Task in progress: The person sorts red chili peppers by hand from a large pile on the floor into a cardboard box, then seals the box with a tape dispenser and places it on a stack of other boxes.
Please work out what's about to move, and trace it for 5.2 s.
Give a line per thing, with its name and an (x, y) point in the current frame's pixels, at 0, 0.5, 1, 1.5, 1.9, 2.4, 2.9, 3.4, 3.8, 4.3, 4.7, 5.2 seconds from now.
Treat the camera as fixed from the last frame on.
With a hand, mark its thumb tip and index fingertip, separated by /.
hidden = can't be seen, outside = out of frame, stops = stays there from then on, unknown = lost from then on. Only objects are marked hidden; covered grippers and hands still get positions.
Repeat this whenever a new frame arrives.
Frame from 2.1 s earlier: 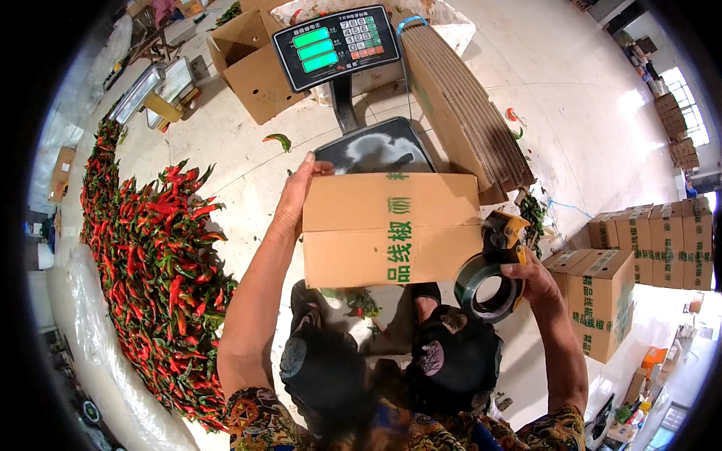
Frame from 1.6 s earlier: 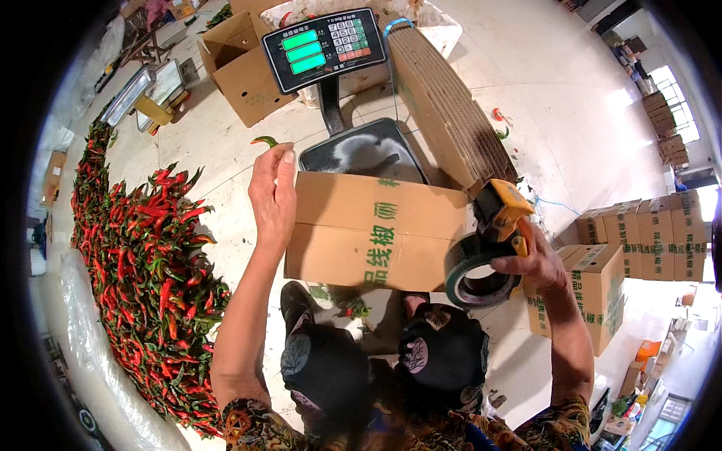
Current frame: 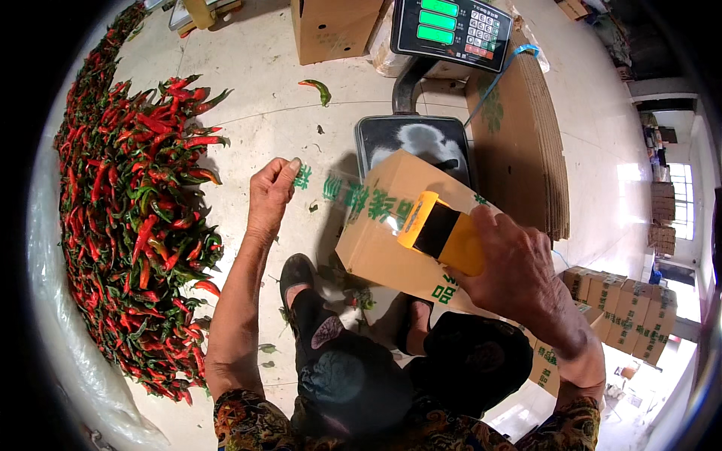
cardboard box with green print: (408, 231) (408, 231) (408, 231) (412, 231) (416, 244) (441, 242) (444, 245) (411, 239) (428, 242) (441, 242) (439, 241) (423, 230)
yellow tape dispenser: (446, 235) (434, 233) (440, 234) (444, 238) (441, 240) (502, 269) (515, 286) (469, 288) (471, 285) (461, 292) (446, 271) (475, 285)
left hand: (298, 164)/(292, 184) (354, 199)/(348, 208) (352, 174)/(350, 174) (365, 182)/(361, 171) (421, 164)/(405, 144) (407, 161)/(403, 152) (393, 148)/(381, 143) (403, 149)/(394, 127) (489, 243)/(495, 215) (489, 236)/(492, 212) (491, 231)/(493, 208) (496, 238)/(496, 207)
right hand: (459, 268)/(479, 222) (449, 264)/(466, 221) (452, 264)/(469, 221) (454, 269)/(469, 219) (454, 271)/(472, 223) (515, 291)/(530, 258) (519, 300)/(532, 279) (462, 302)/(480, 283) (465, 297)/(485, 281) (460, 304)/(475, 291) (437, 271)/(445, 261) (468, 295)/(479, 282)

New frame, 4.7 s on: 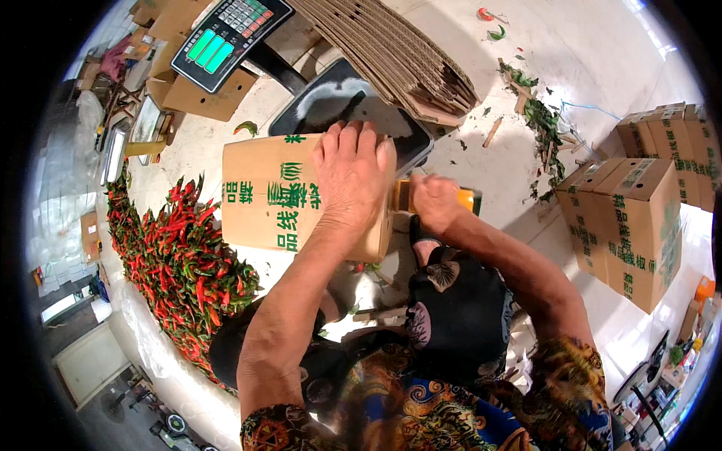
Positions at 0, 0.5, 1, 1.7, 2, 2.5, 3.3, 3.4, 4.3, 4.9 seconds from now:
cardboard box with green print: (307, 197) (291, 199) (311, 191) (308, 193) (282, 194) (293, 167) (327, 196) (328, 189) (290, 211) (290, 211)
yellow tape dispenser: (434, 198) (457, 200) (437, 189) (393, 179) (369, 179) (422, 213) (388, 232) (374, 226) (309, 201) (288, 214)
left hand: (383, 143)/(369, 120) (385, 148)/(364, 118) (251, 149)/(249, 134) (274, 221)/(289, 213) (239, 214)/(254, 199) (214, 158)/(231, 145) (228, 147)/(258, 145) (228, 148)/(259, 145) (241, 204)/(263, 230) (194, 217)/(209, 228)
right hand: (423, 203)/(426, 189) (448, 217)/(466, 193) (448, 192)/(429, 162) (388, 174)/(388, 133) (370, 183)/(366, 145) (433, 242)/(415, 149) (384, 248)/(380, 188) (363, 235)/(368, 182) (328, 262)/(333, 182) (323, 254)/(294, 191)

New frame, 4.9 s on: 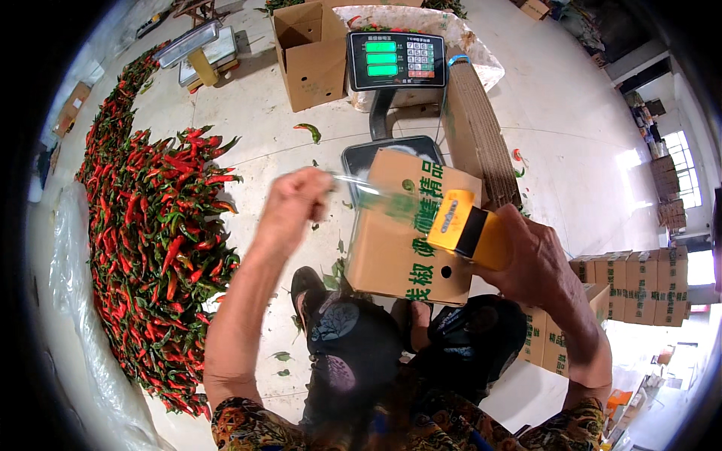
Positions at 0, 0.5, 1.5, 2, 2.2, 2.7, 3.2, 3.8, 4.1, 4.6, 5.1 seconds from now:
cardboard box with green print: (412, 229) (412, 229) (412, 229) (416, 232) (428, 215) (433, 214) (425, 218) (423, 228) (429, 232) (435, 230) (427, 228)
yellow tape dispenser: (468, 231) (443, 236) (443, 258) (425, 263) (421, 268) (413, 266) (424, 258) (436, 243) (490, 274) (475, 285) (453, 281)
left hand: (330, 175)/(330, 194) (296, 190)/(298, 207) (355, 228)/(352, 225) (362, 179)/(369, 178) (384, 162)/(378, 140) (407, 200)/(408, 175) (397, 156)/(394, 149) (416, 180)/(408, 152) (406, 173)/(407, 150) (403, 172)/(403, 146) (399, 160)/(382, 131)
right hand: (478, 264)/(497, 223) (465, 263)/(475, 220) (462, 277)/(473, 232) (466, 256)/(472, 235) (465, 255)/(469, 238) (461, 253)/(466, 235) (463, 275)/(472, 230) (478, 259)/(482, 222) (513, 286)/(525, 260) (485, 295)/(498, 276) (467, 295)/(474, 276)

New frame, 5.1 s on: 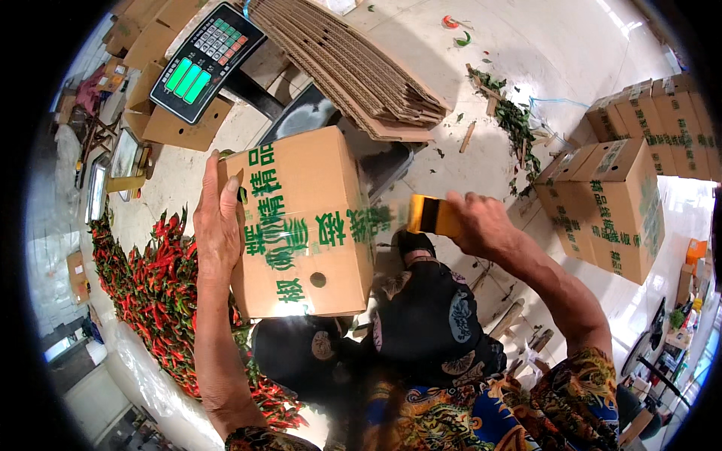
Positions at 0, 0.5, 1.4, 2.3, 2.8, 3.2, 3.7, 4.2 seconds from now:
cardboard box with green print: (298, 225) (294, 227) (311, 229) (313, 254) (535, 242) (703, 194) (672, 231) (662, 213)
yellow tape dispenser: (434, 215) (412, 209) (478, 200) stops
left hand: (231, 176)/(214, 154) (224, 180)/(210, 159) (257, 206)/(291, 200) (279, 230)/(303, 217) (285, 238)/(303, 208) (695, 135)/(673, 78) (663, 238)/(666, 179) (628, 212)/(635, 171)
right hand: (453, 230)/(451, 203) (429, 224)/(431, 199) (369, 156)/(332, 155) (386, 248)/(377, 178) (652, 258)/(598, 185) (696, 240)/(688, 218) (667, 270)/(663, 252) (641, 265)/(637, 258)

